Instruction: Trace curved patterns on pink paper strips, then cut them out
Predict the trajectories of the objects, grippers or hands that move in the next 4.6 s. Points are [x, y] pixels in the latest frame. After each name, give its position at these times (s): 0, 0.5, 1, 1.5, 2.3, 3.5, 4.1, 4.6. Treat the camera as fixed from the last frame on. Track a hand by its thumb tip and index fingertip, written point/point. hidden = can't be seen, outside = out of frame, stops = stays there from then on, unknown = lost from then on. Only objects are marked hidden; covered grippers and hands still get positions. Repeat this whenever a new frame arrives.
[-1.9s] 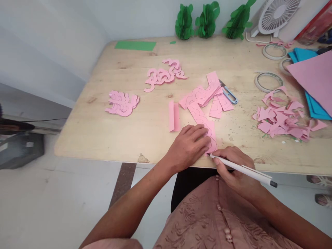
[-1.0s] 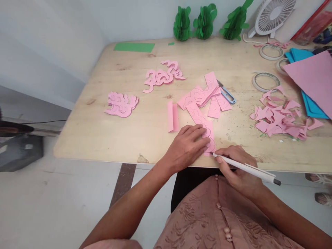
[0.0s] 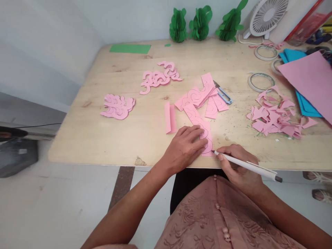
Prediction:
white pen: [247, 166] [248, 167] [247, 167] [245, 166] [245, 161] [247, 166] [234, 174] [233, 176]
right hand: [221, 154]/[218, 156] [221, 154]/[218, 155] [221, 153]/[219, 153] [222, 152]/[218, 152] [222, 149]/[219, 149] [223, 152]/[218, 146] [218, 155]/[211, 145] [218, 156]/[210, 145]

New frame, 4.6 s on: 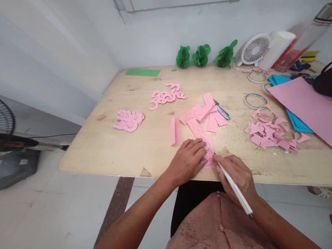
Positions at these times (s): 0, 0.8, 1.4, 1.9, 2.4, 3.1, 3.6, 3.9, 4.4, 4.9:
white pen: [234, 187] [233, 188] [234, 188] [234, 188] [234, 186] [230, 149] [225, 149] [225, 150] [224, 151] [226, 153]
left hand: [206, 158]/[207, 157] [201, 159]/[205, 151] [199, 161]/[203, 152] [196, 166]/[203, 152] [194, 167]/[201, 153] stops
right hand: [219, 168]/[212, 156] [219, 167]/[211, 157] [218, 167]/[211, 156] [218, 167]/[210, 155] [218, 167]/[211, 155] [208, 143]/[207, 141] [205, 143]/[204, 143] [206, 144]/[204, 143] stops

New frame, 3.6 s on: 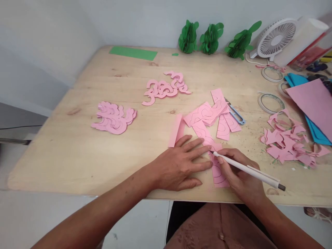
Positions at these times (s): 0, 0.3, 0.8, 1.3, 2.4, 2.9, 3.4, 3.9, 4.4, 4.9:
white pen: [248, 170] [248, 171] [248, 173] [250, 175] [256, 184] [255, 174] [253, 172] [254, 174] [258, 174] [259, 174]
right hand: [220, 158]/[217, 156] [221, 158]/[218, 157] [221, 159]/[218, 157] [222, 161]/[220, 159] [226, 168]/[224, 165] [223, 164]/[221, 164] [222, 163]/[220, 165] [223, 164]/[220, 164] [225, 163]/[223, 164] [226, 162]/[224, 162]

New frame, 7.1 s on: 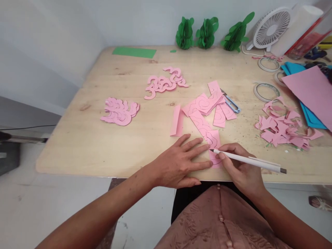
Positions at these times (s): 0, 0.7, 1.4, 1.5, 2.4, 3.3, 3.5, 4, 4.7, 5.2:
white pen: [248, 160] [245, 161] [247, 163] [248, 164] [254, 169] [257, 171] [257, 171] [257, 172] [249, 173] [268, 175]
right hand: [221, 153]/[219, 152] [219, 153]/[217, 154] [220, 153]/[220, 154] [221, 154]/[220, 154] [227, 158]/[225, 157] [227, 160]/[226, 161] [227, 161]/[226, 162] [227, 161]/[227, 163] [221, 163]/[219, 164] [237, 158]/[232, 150]

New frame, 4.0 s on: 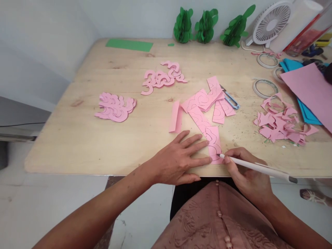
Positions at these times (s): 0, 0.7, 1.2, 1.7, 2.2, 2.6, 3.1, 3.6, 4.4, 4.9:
white pen: [256, 167] [249, 168] [268, 169] [250, 176] [244, 174] [244, 174] [260, 182] [263, 178] [270, 184] [270, 182]
pink curved paper template: [214, 147] [214, 147] [214, 147] [214, 147] [214, 148] [213, 150] [224, 152] [231, 149] [235, 153] [234, 153]
pink paper strip with traced curves: [214, 145] [214, 145] [214, 145] [214, 145] [214, 145] [214, 145] [219, 153] [214, 147] [219, 115] [228, 105]
left hand: [202, 181]/[211, 162] [201, 180]/[212, 161] [202, 181]/[210, 162] [216, 164]/[216, 158] [215, 160]/[216, 163] [214, 166]/[217, 170] [224, 170]/[226, 171] [209, 140]/[211, 134] [208, 98]/[213, 97] [173, 131]/[175, 133]
right hand: [227, 157]/[226, 159] [221, 159]/[218, 160] [237, 154]/[232, 146] [234, 158]/[229, 151] [231, 159]/[227, 151] [233, 160]/[228, 150] [238, 166]/[233, 161] [242, 163]/[238, 155] [246, 165]/[240, 159] [245, 165]/[239, 160]

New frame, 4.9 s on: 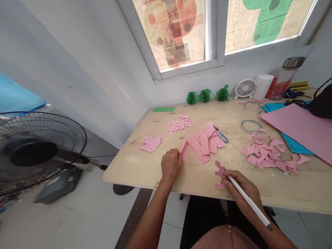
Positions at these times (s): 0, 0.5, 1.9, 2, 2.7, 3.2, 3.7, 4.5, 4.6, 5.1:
white pen: [248, 199] [247, 192] [252, 201] [251, 201] [236, 201] [247, 191] [250, 189] [244, 185] stops
pink curved paper template: [220, 174] [216, 168] [219, 172] [218, 173] [216, 172] [219, 174] stops
folded plain pink paper strip: [185, 150] [200, 166] [220, 176] [219, 176] [217, 171] [220, 176] stops
left hand: [179, 157]/[179, 158] [197, 170]/[195, 175] [212, 170]/[213, 170] [216, 171]/[217, 176] [214, 170]/[214, 175] [216, 170]/[216, 176] stops
right hand: [224, 181]/[223, 179] [217, 173]/[218, 169] [221, 177]/[222, 174] [219, 178]/[220, 174] [221, 178]/[220, 173] [225, 170]/[224, 167] [220, 168]/[219, 172] [216, 166]/[215, 170] [216, 166]/[215, 171] [215, 168]/[219, 175]

